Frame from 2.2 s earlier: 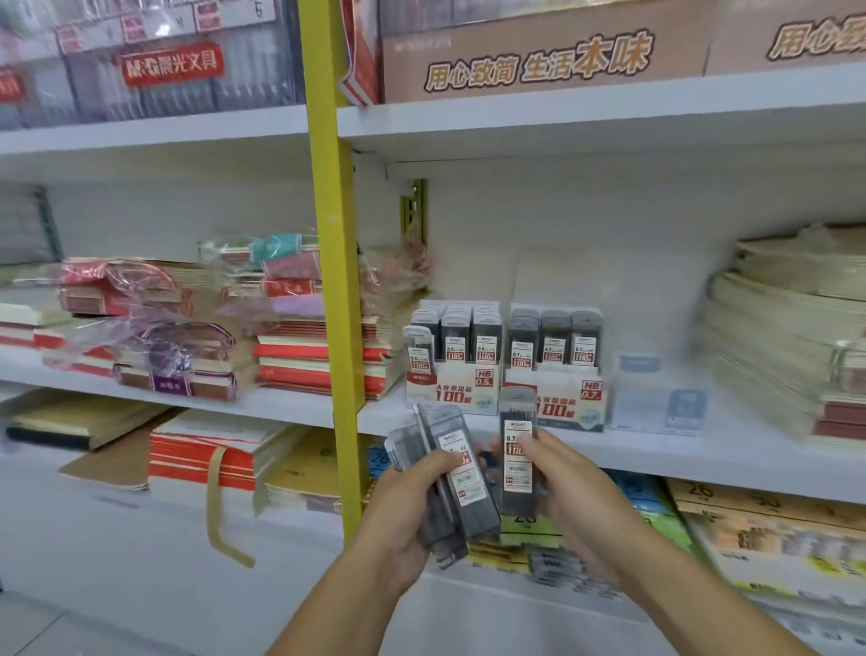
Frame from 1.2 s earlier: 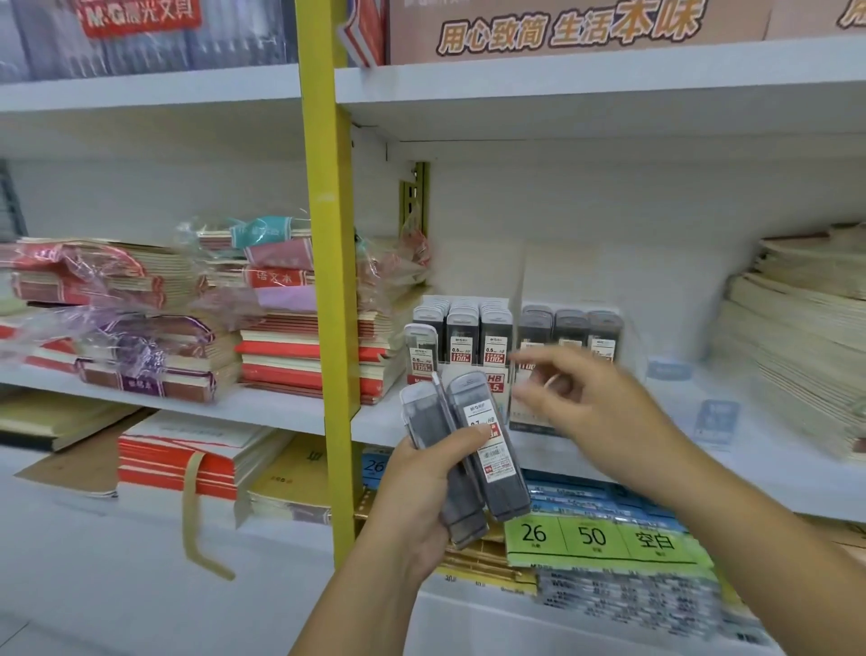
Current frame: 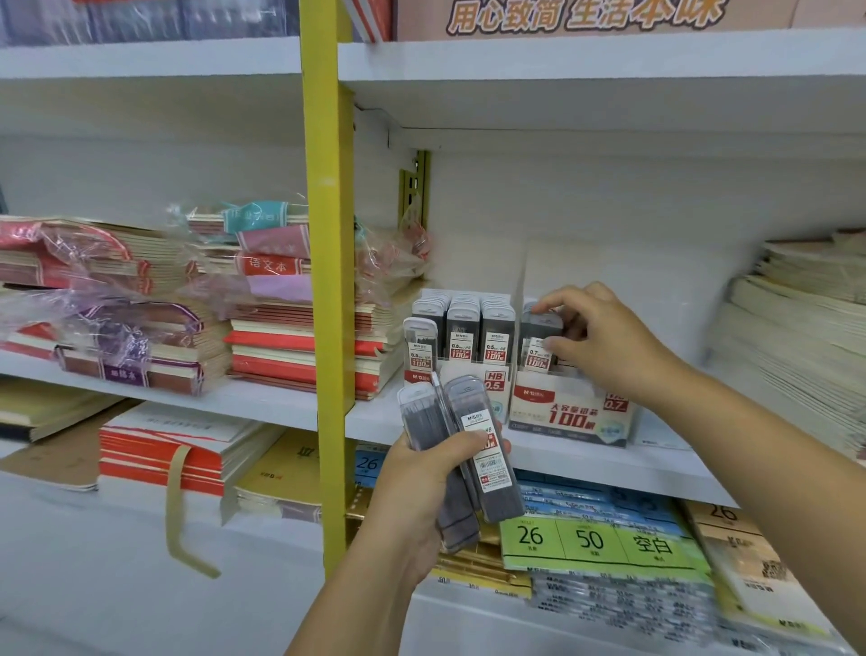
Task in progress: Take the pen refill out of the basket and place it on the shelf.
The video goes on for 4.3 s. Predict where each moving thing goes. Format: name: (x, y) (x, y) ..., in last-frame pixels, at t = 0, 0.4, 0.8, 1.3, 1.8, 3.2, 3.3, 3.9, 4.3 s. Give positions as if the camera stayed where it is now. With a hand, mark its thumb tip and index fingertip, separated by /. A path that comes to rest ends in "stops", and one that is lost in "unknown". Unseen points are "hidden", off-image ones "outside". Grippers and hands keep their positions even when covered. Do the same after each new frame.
bunch of grey refill cases: (460, 457) (461, 469) (460, 470) (450, 446) (459, 446) (466, 452) (470, 452) (477, 489) (432, 460)
grey-capped refill case: hidden (508, 465) (534, 464) (601, 313) (580, 352) (583, 340) stops
white-capped refill case: hidden hidden hidden hidden hidden hidden hidden (546, 417) (537, 305)
left hand: (484, 439)/(486, 425) (510, 452)/(497, 423) (508, 468)/(500, 440) (475, 432)/(467, 412) (483, 434)/(480, 411) (509, 424)/(486, 415) (517, 429)/(494, 416) (534, 460)/(521, 442) (471, 417)/(461, 442)
right hand: (540, 334)/(528, 308) (493, 423)/(490, 385) (522, 423)/(513, 409) (593, 295)/(602, 264) (563, 332)/(552, 308) (584, 319)/(587, 300) (555, 336)/(546, 321) (554, 391)/(556, 359) (555, 287)/(567, 268)

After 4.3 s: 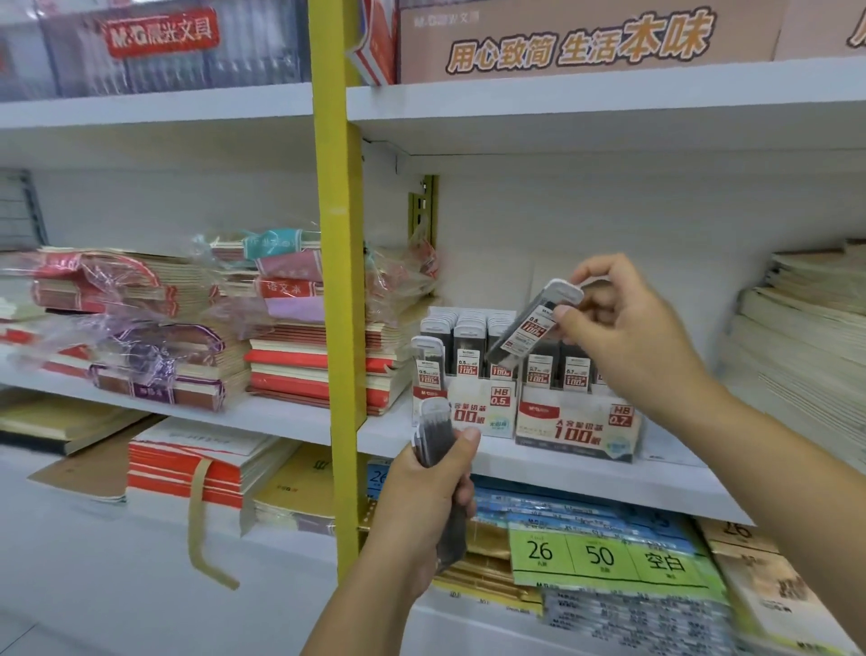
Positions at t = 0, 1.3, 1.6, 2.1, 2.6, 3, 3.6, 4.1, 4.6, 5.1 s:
bunch of grey refill cases: (438, 473) (430, 504) (410, 485) (440, 482) (382, 462) (384, 457) (434, 588) hidden hidden hidden
white-capped refill case: (534, 325) (462, 371) (462, 371) (462, 371) (462, 371) (462, 371) (462, 371) (462, 371) (462, 371) hidden
white-capped refill case: hidden (473, 429) (495, 422) (511, 403) (432, 335) (429, 358) stops
white-capped refill case: hidden hidden hidden hidden hidden hidden (478, 503) (474, 494) (475, 326) (471, 357)
white-capped refill case: hidden hidden hidden hidden hidden hidden hidden (392, 568) (380, 519) (403, 514)
left hand: (475, 432)/(466, 456) (451, 429)/(481, 439) (471, 453)/(451, 432) (488, 441)/(475, 429) (387, 427)/(398, 412) (396, 422)/(402, 408) (448, 503)/(473, 508) (447, 526)/(438, 499) (393, 472)/(404, 466) (410, 475)/(429, 473)
right hand: (553, 306)/(562, 289) (474, 391)/(468, 354) (511, 381)/(503, 353) (535, 374)/(537, 356) (435, 317)/(429, 305) (423, 320)/(424, 306) (493, 457)/(484, 440) (496, 467)/(500, 447) (474, 312)/(467, 290) (467, 333)/(457, 303)

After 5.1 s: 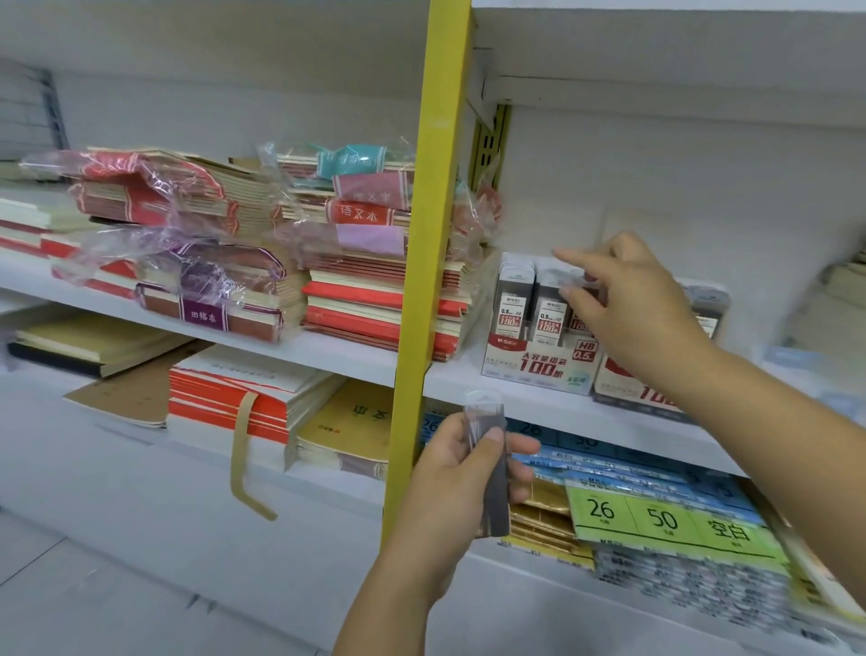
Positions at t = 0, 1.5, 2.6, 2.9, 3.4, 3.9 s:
white-capped refill case: (487, 463) (564, 265) hidden hidden hidden hidden
left hand: (495, 424)/(515, 423) (535, 403)/(498, 335) outside outside outside outside
right hand: (563, 281)/(553, 247) (580, 248)/(592, 218) outside outside outside outside

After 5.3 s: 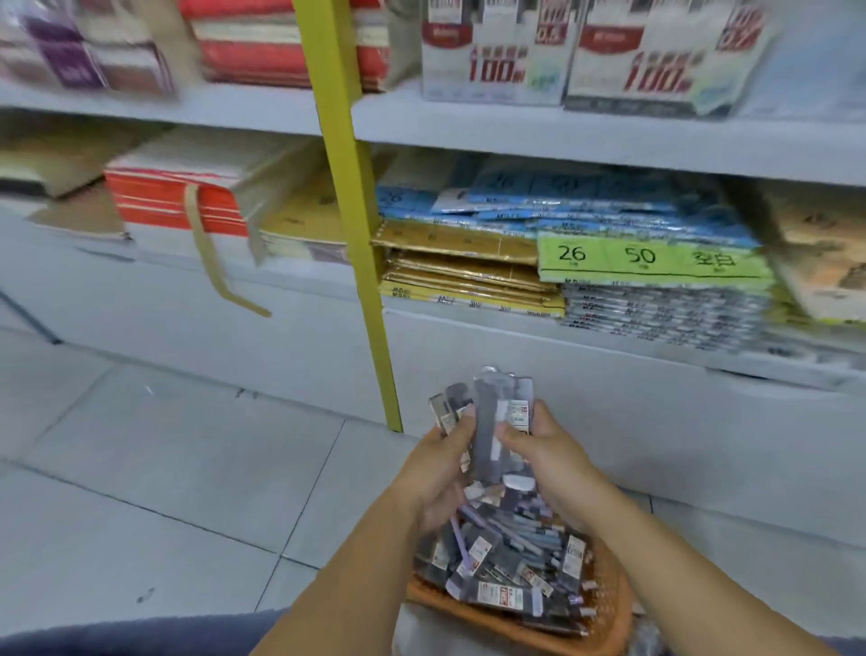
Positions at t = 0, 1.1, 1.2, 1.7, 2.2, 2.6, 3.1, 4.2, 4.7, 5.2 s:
bunch of grey refill cases: (483, 426) (458, 209) (455, 206) (456, 179) (484, 92) (527, 97) (543, 24) (503, 60) (481, 54) (528, 20)
white-capped refill case: hidden (588, 195) (584, 191) (609, 143) outside outside outside stops
left hand: (477, 408)/(498, 415) (476, 181)/(496, 191) (492, 176)/(495, 174) (523, 150)/(497, 139) (564, 11)/(532, 87) (585, 69)/(584, 81) outside (575, 2)/(555, 35) (537, 16)/(527, 32) outside/(596, 16)
right hand: (494, 422)/(494, 405) (577, 171)/(559, 113) (567, 201)/(551, 123) (638, 149)/(633, 100) outside outside outside outside outside outside

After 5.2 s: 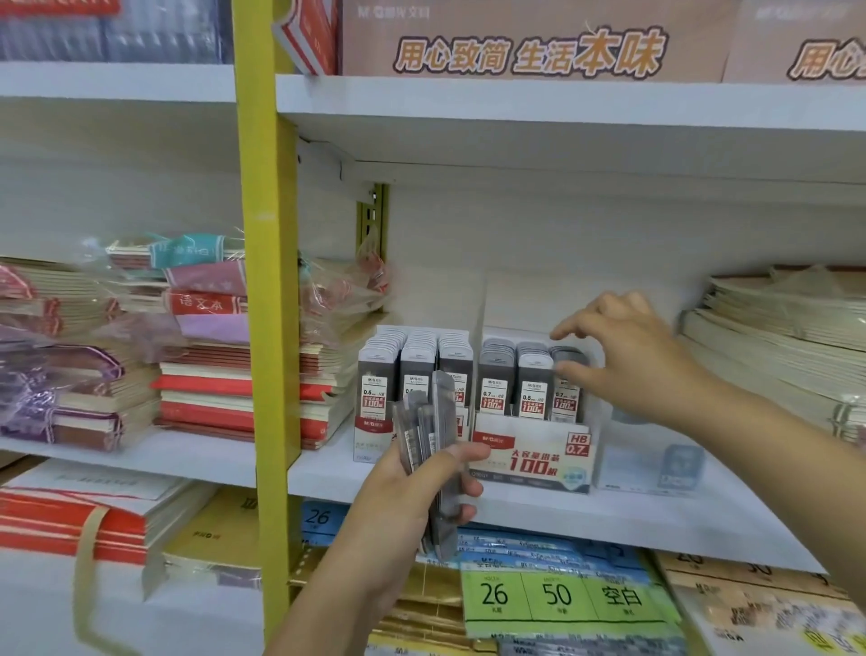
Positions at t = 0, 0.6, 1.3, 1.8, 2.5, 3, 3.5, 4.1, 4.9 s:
bunch of grey refill cases: (430, 463) (401, 465) (336, 468) (391, 534) (421, 520) (444, 494) (435, 503) (385, 456) (431, 460)
white-capped refill case: (533, 387) (572, 293) (413, 389) stops
grey-capped refill case: hidden hidden hidden (441, 492) (513, 454) (534, 386) (546, 393) (546, 393) hidden
grey-capped refill case: hidden hidden hidden hidden hidden hidden (489, 495) (490, 505) (547, 377)
left hand: (479, 452)/(479, 441) (438, 449)/(457, 438) (363, 445)/(373, 425) (433, 489)/(458, 480) (478, 499)/(477, 487) (485, 514)/(490, 466) (488, 488)/(513, 463) (440, 460)/(443, 461) (444, 450)/(456, 423)
right hand: (547, 362)/(545, 333) (585, 266)/(610, 242) (411, 363)/(411, 338) (457, 433)/(444, 398) (536, 400)/(534, 378) (541, 365)/(530, 350) (487, 440)/(476, 393) (507, 519)/(488, 478) (549, 363)/(546, 326)

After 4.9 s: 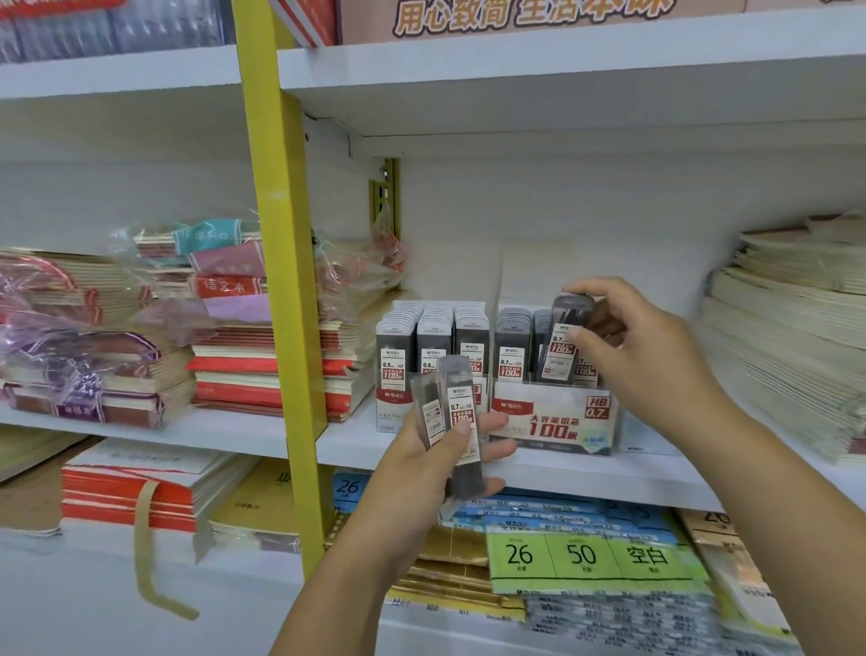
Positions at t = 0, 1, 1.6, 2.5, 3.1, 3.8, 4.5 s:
grey-capped refill case: hidden (619, 318) (592, 352) stops
white-capped refill case: hidden (462, 439) (482, 425) (498, 426) (533, 451) (438, 312) (429, 351)
left hand: (463, 416)/(474, 390) (482, 405)/(511, 408) (504, 416)/(527, 407) (470, 431)/(463, 392) (499, 416)/(497, 379) (411, 423)/(380, 359) (411, 613)/(416, 564)
right hand: (565, 328)/(560, 290) (628, 295)/(636, 258) (604, 319)/(578, 303) (538, 435)/(542, 427) (518, 437)/(502, 360) (447, 299)/(448, 265) (497, 570)/(482, 568)

